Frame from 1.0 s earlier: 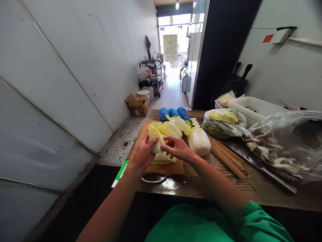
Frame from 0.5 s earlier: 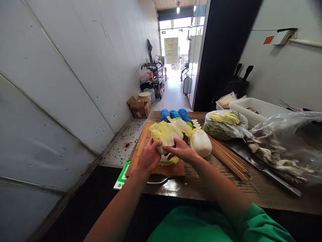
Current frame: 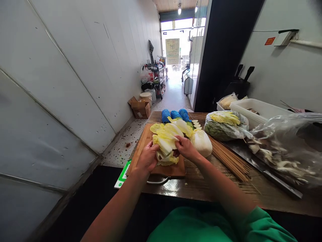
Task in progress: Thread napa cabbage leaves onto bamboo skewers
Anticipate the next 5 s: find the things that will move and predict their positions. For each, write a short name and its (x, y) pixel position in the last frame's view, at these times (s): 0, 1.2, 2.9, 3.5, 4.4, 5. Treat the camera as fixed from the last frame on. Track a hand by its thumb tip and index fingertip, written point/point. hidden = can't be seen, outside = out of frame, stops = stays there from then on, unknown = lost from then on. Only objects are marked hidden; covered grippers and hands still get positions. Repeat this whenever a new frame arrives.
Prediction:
napa cabbage heart: (161, 153) (161, 144) (160, 148) (157, 140) (158, 145) (156, 143)
long pale napa cabbage leaf: hidden (168, 136) (170, 140) (177, 136) (173, 130) (173, 130)
left hand: (165, 146)/(163, 137) (169, 141)/(162, 129) (164, 138)/(160, 134) (165, 139)/(154, 131) (167, 147)/(163, 139) (158, 149)/(157, 143)
right hand: (175, 143)/(169, 140) (169, 144)/(167, 138) (176, 142)/(176, 136) (182, 140)/(185, 137) (170, 147)/(169, 135) (173, 144)/(170, 138)

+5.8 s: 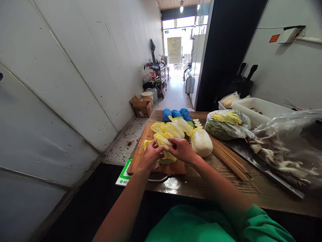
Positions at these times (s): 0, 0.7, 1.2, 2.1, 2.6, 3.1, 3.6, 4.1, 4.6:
napa cabbage heart: (162, 142) (182, 151) (197, 162) (212, 159) (215, 159) (215, 164) (216, 163) (222, 162) (222, 157)
medium napa cabbage leaf: hidden hidden hidden (208, 163) hidden hidden hidden (213, 180) (213, 180)
left hand: (166, 148)/(163, 139) (188, 158)/(179, 142) (203, 173)/(197, 152) (196, 167)/(202, 152) (217, 175)/(214, 161) (215, 169)/(215, 165) (214, 163)/(216, 164) (206, 167)/(212, 162) (212, 164)/(217, 157)
right hand: (170, 146)/(166, 141) (191, 160)/(186, 151) (205, 174)/(202, 167) (221, 162)/(217, 158) (223, 162)/(219, 159) (223, 174)/(217, 164) (226, 175)/(223, 168) (229, 169)/(230, 166) (234, 163)/(229, 157)

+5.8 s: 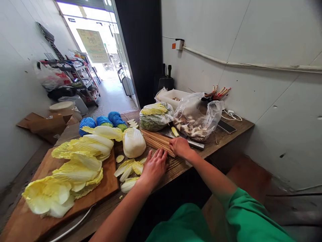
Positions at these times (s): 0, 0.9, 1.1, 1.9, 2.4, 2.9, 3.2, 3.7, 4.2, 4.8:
bamboo skewer: hidden (179, 184) (179, 185) (182, 167) (161, 185) (156, 195) (158, 202) (161, 201) (160, 199) (162, 196)
small napa cabbage leaf: (126, 173) (143, 170) (142, 159) (120, 176) (119, 186) (128, 193) (127, 198) (131, 198) (133, 198) (136, 196)
left hand: (166, 164)/(169, 153) (149, 170)/(152, 168) (145, 161)/(146, 152) (120, 170)/(124, 165) (118, 177)/(123, 173) (125, 183)/(131, 180) (125, 192)/(130, 188) (132, 191)/(135, 190) (135, 191)/(138, 189) (137, 190)/(142, 187)
right hand: (168, 145)/(171, 145) (186, 193)/(185, 195) (186, 191)/(180, 188) (182, 173)/(177, 166) (166, 192)/(155, 184) (165, 198)/(151, 190) (169, 208)/(153, 198) (168, 205)/(156, 197) (166, 204)/(153, 194) (169, 202)/(156, 191)

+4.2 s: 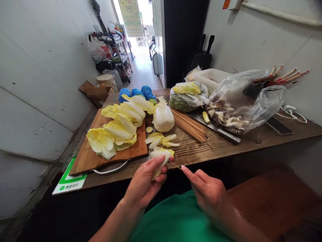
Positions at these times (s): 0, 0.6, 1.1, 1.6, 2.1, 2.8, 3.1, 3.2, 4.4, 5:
small napa cabbage leaf: (161, 163) (164, 163) (166, 163) (167, 163) (164, 161) (168, 161) (168, 162) (168, 162) (166, 160) (167, 163)
left hand: (166, 158)/(169, 157) (169, 158)/(172, 157) (170, 158)/(174, 158) (172, 158)/(176, 157) (167, 154)/(172, 155) (172, 156)/(177, 157) (173, 156)/(177, 157) (174, 156)/(178, 158) (175, 155)/(177, 156) (173, 156)/(176, 158)
right hand: (193, 179)/(182, 167) (196, 179)/(185, 165) (197, 180)/(186, 166) (199, 180)/(187, 167) (201, 181)/(188, 167) (201, 180)/(188, 167) (202, 181)/(188, 167) (202, 181)/(188, 167) (200, 180)/(187, 167) (199, 181)/(187, 166)

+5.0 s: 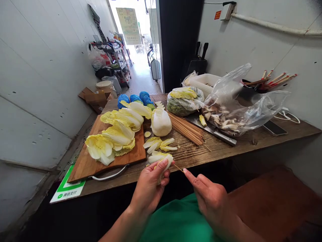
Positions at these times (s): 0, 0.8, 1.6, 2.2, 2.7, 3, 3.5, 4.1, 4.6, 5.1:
bamboo skewer: (190, 176) (190, 176) (190, 176) (192, 176) (194, 177) (195, 177) (195, 176) (195, 184) (192, 178) (196, 162)
small napa cabbage leaf: (165, 167) (166, 168) (168, 170) (172, 173) (175, 173) (175, 172) (170, 171) (179, 185) (181, 182) (187, 158)
medium napa cabbage leaf: (158, 157) (158, 157) (158, 157) (158, 157) (158, 157) (158, 157) (158, 157) (158, 157) (158, 157) (165, 156)
left hand: (169, 160)/(173, 162) (173, 162)/(176, 163) (174, 163)/(177, 164) (178, 165)/(181, 168) (181, 166)/(183, 169) (181, 167)/(183, 170) (174, 163)/(177, 162) (185, 177)/(186, 186) (189, 175)/(192, 181) (157, 163)/(159, 152)
right hand: (196, 183)/(184, 170) (195, 183)/(184, 170) (195, 181)/(180, 165) (194, 179)/(181, 166) (195, 179)/(183, 166) (195, 179)/(183, 166) (195, 176)/(188, 171) (197, 189)/(185, 182) (196, 183)/(188, 182) (197, 165)/(194, 164)

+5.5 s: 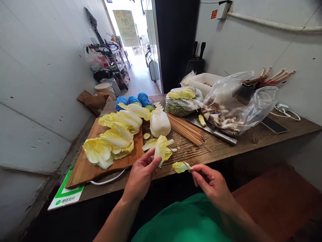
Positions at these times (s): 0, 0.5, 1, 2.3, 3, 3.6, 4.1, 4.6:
bamboo skewer: (192, 169) (187, 170) (185, 176) (195, 160) (192, 169) (184, 171) (184, 173) (186, 168)
small napa cabbage leaf: (181, 167) (177, 171) (175, 186) (189, 179) (185, 184) (185, 170) (188, 190) (199, 194)
medium napa cabbage leaf: (162, 151) (163, 147) (156, 154) (152, 159) (170, 185) (158, 174) (157, 175) (160, 174)
left hand: (160, 158)/(158, 148) (157, 153)/(157, 145) (163, 157)/(161, 153) (164, 162)/(158, 153) (167, 179)/(173, 173) (163, 165)/(166, 163) stops
right hand: (193, 173)/(190, 174) (189, 175)/(188, 174) (190, 183)/(181, 170) (194, 172)/(189, 182) (184, 187)/(187, 185) (189, 174)/(185, 173) (188, 177)/(181, 176) (189, 172)/(181, 169)

